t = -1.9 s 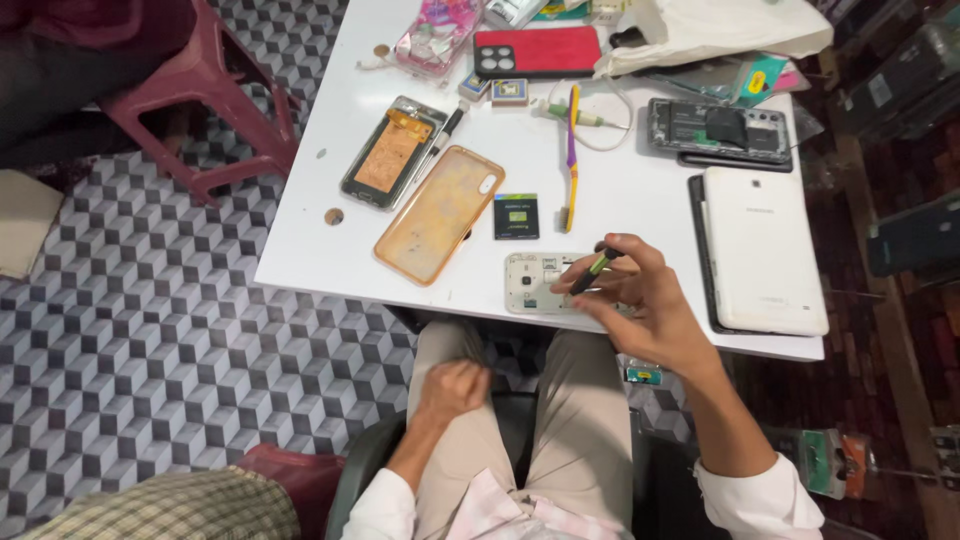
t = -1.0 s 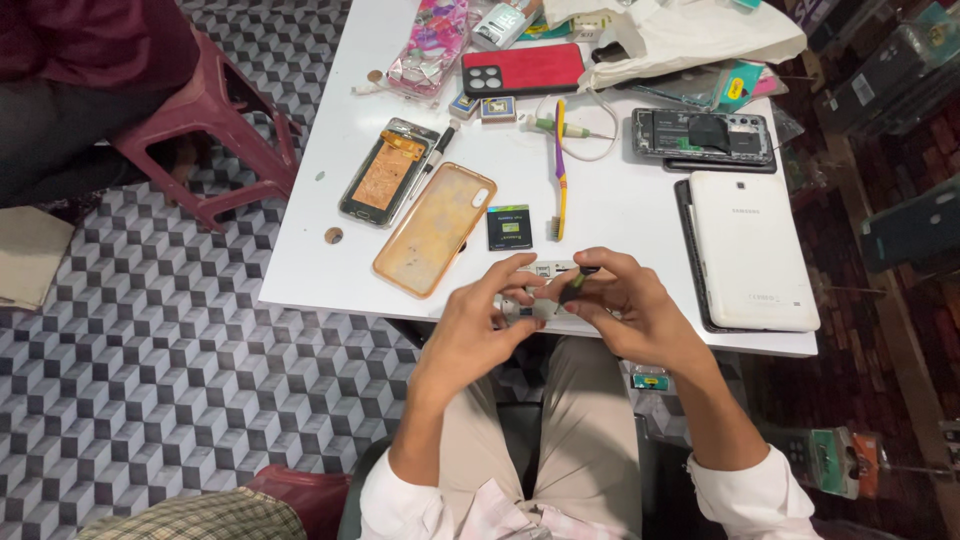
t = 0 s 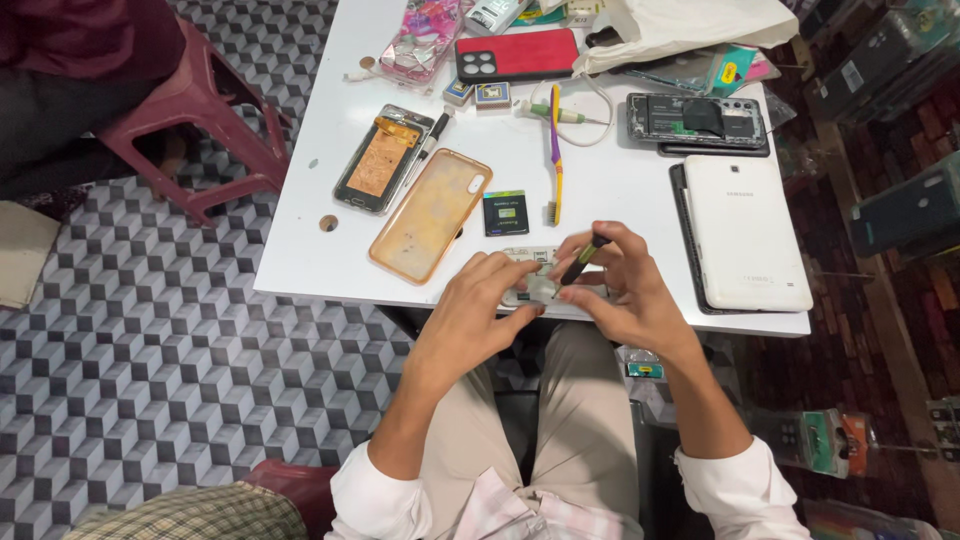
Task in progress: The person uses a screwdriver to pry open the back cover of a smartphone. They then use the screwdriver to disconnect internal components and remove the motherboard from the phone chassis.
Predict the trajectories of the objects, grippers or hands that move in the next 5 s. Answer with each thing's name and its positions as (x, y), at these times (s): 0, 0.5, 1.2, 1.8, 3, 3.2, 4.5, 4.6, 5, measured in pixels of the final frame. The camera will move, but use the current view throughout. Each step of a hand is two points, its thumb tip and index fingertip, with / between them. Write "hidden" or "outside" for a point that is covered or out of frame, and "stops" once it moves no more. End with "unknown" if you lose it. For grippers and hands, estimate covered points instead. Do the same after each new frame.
black and green screwdriver: (581, 261) (587, 257) (581, 271) (662, 272) (486, 201) (437, 179) (599, 113) (613, 142) (719, 255)
white opened smartphone chassis: (552, 278) (549, 282) (550, 281) (556, 289) (427, 227) (422, 231) (409, 181) (405, 163) (543, 283)
left hand: (537, 309)/(537, 263) (537, 315)/(535, 284) (538, 314)/(536, 288) (527, 321)/(530, 293) (395, 202)/(406, 201) (393, 201)/(405, 199) (362, 179)/(371, 168) (374, 184)/(371, 161) (518, 314)/(523, 300)
right hand: (565, 295)/(590, 222) (570, 285)/(605, 211) (571, 302)/(587, 234) (645, 290)/(642, 226) (497, 235)/(469, 194) (442, 193)/(431, 164) (606, 110)/(628, 94) (627, 134)/(645, 120) (720, 250)/(751, 240)

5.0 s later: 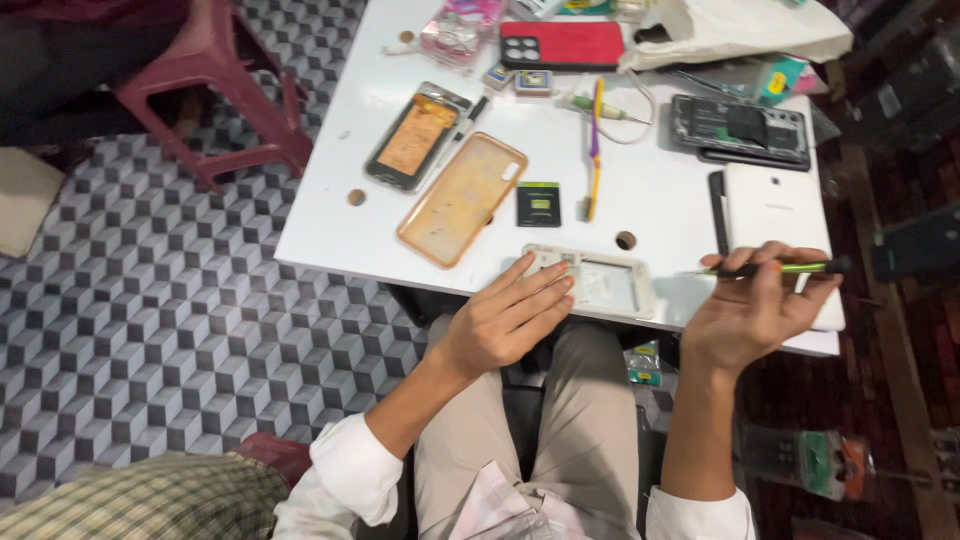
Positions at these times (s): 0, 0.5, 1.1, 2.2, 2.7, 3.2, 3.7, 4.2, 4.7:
black and green screwdriver: (765, 270) (729, 274) (721, 272) (711, 315) (688, 322) (689, 273) (677, 268) (664, 272) (658, 270)
left hand: (557, 312)/(564, 297) (552, 324)/(557, 299) (564, 324)/(546, 239) (579, 294)/(552, 261) (577, 311)/(554, 266) (569, 329)/(556, 254) (567, 307)/(554, 224) (589, 279)/(568, 238) (585, 270)/(561, 227)
right hand: (766, 264)/(801, 257) (719, 264)/(710, 256) (722, 262)/(788, 229) (698, 304)/(732, 313) (660, 312)/(694, 315) (677, 269)/(749, 248) (632, 276)/(648, 250) (620, 273)/(658, 248) (618, 273)/(656, 249)

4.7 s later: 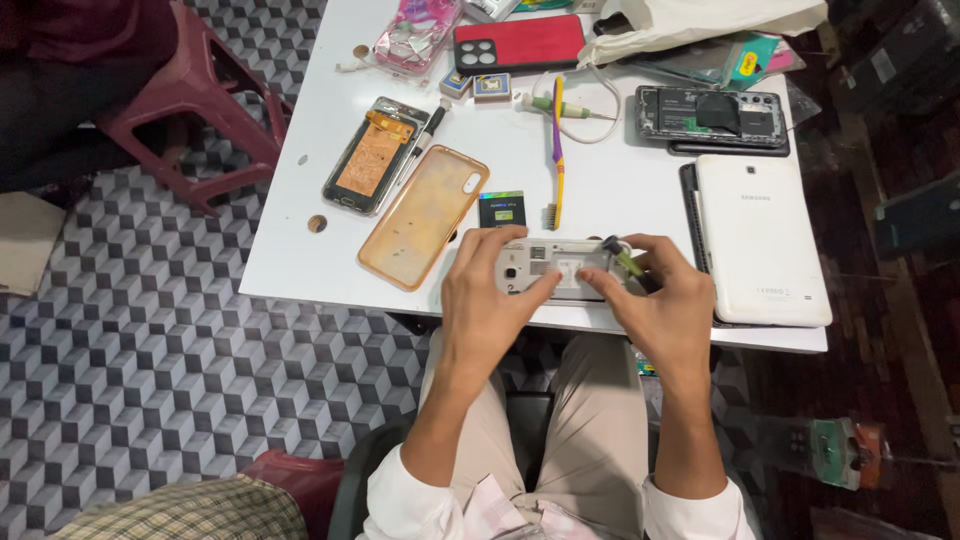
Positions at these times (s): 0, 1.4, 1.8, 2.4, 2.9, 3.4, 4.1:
black and green screwdriver: (630, 266) (693, 262) (682, 272) (674, 330) (680, 319) (676, 309) (722, 351)
left hand: (549, 273)/(520, 230) (593, 321)/(568, 253) (595, 321)/(569, 252) (589, 326)/(572, 252) (589, 325)/(573, 252) (590, 323)/(573, 253) (592, 329)/(592, 248)
right hand: (587, 272)/(627, 243) (650, 272)/(762, 223) (640, 287)/(730, 233) (676, 340)/(686, 320) (696, 341)/(687, 321) (711, 340)/(692, 316) (738, 346)/(751, 312)

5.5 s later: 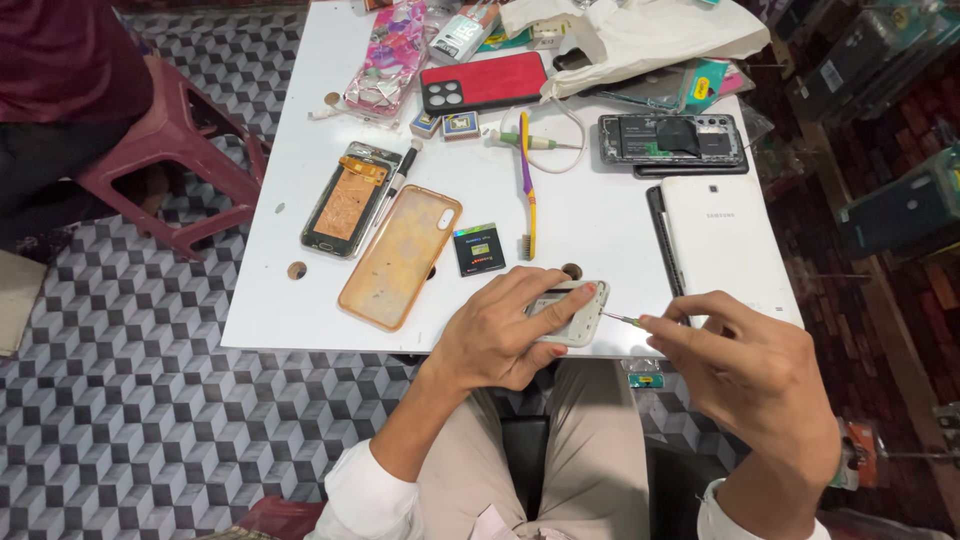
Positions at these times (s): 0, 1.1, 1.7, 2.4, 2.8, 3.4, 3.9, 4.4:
black and green screwdriver: (660, 327) (639, 262) (646, 271) (640, 279) (639, 277) (634, 283) (646, 286) (594, 344)
white opened smartphone chassis: (552, 309) (559, 282) (566, 286) (556, 285) (554, 277) (543, 280) (552, 262) (508, 254)
left hand: (570, 347)/(593, 285) (483, 257)/(498, 249) (495, 265)/(510, 280) (476, 251)/(511, 261) (469, 248)/(510, 248) (459, 236)/(506, 244) (466, 268)/(445, 227) (459, 243)/(539, 209)
right hand: (664, 348)/(651, 322) (603, 270)/(611, 250) (605, 281)/(617, 265) (612, 307)/(612, 293) (612, 286)/(608, 294) (605, 306)/(610, 308) (605, 295)/(611, 292) (560, 353)/(560, 307)

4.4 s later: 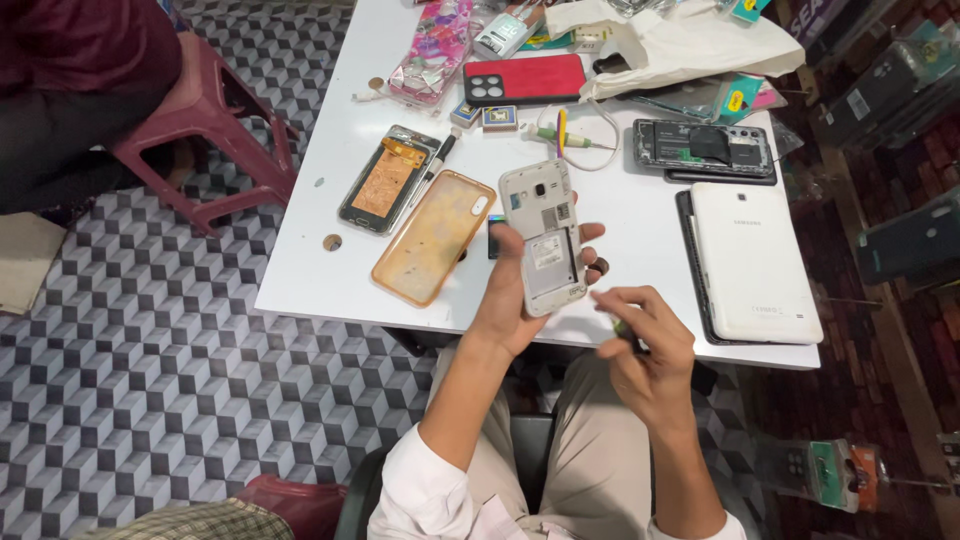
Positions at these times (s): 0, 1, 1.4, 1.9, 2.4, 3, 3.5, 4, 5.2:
black and green screwdriver: (622, 328) (595, 311) (592, 305) (601, 307) (651, 310) (650, 258) (650, 271) (652, 269) (642, 270)
white opened smartphone chassis: (543, 237) (571, 254) (588, 261) (590, 257) (566, 252) (586, 270) (585, 289) (594, 296) (571, 261)
left hand: (499, 221)/(575, 197) (529, 221)/(602, 228) (557, 241)/(611, 256) (560, 241)/(614, 262) (523, 220)/(595, 222) (565, 235)/(585, 230) (571, 250)/(557, 250) (577, 258)/(580, 235) (539, 237)/(527, 224)
right hand: (589, 335)/(592, 291) (584, 306)/(588, 282) (584, 309)/(588, 287) (587, 301)/(591, 284) (653, 324)/(654, 281) (619, 260)/(623, 256) (610, 281)/(618, 269) (618, 284)/(622, 262) (607, 290)/(608, 260)

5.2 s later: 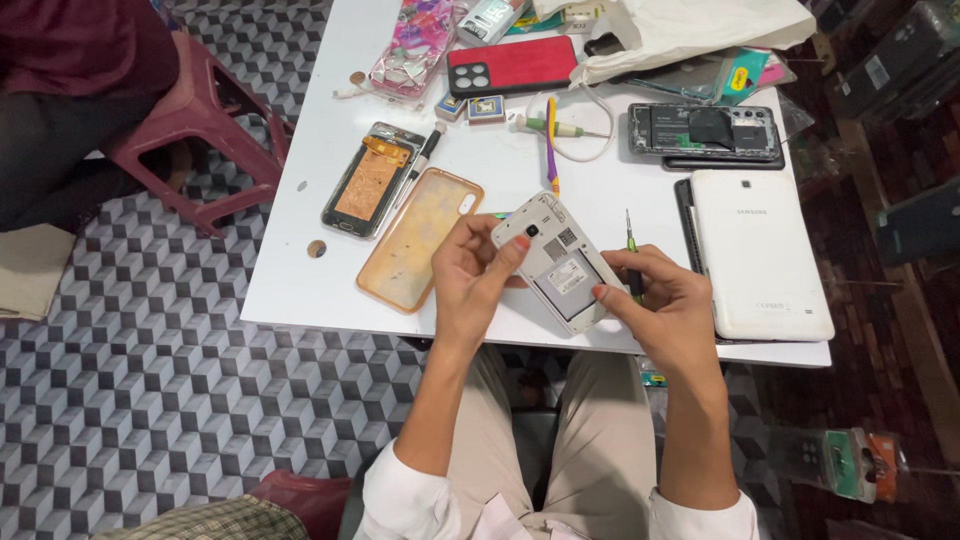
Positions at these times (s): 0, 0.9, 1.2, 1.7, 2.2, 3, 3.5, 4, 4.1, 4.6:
black and green screwdriver: (634, 270) (639, 275) (649, 275) (603, 279) (611, 266) (695, 266) (673, 320) (671, 323) (684, 319) (705, 276)
white opened smartphone chassis: (558, 262) (544, 264) (539, 285) (551, 295) (547, 291) (545, 309) (572, 285) stops
left hand: (523, 238)/(512, 224) (532, 270)/(507, 207) (538, 327)/(512, 233) (547, 333)/(524, 249) (545, 331)/(526, 251) (494, 262)/(501, 252) (551, 332)/(517, 242) (539, 331)/(523, 243) stops
right hand: (598, 291)/(599, 259) (580, 319)/(627, 247) (626, 289)/(636, 242) (596, 293)/(594, 257) (608, 290)/(584, 272) (653, 283)/(685, 227) (702, 298)/(653, 272) (631, 323)/(634, 303) (640, 316)/(643, 298) (666, 278)/(774, 248)

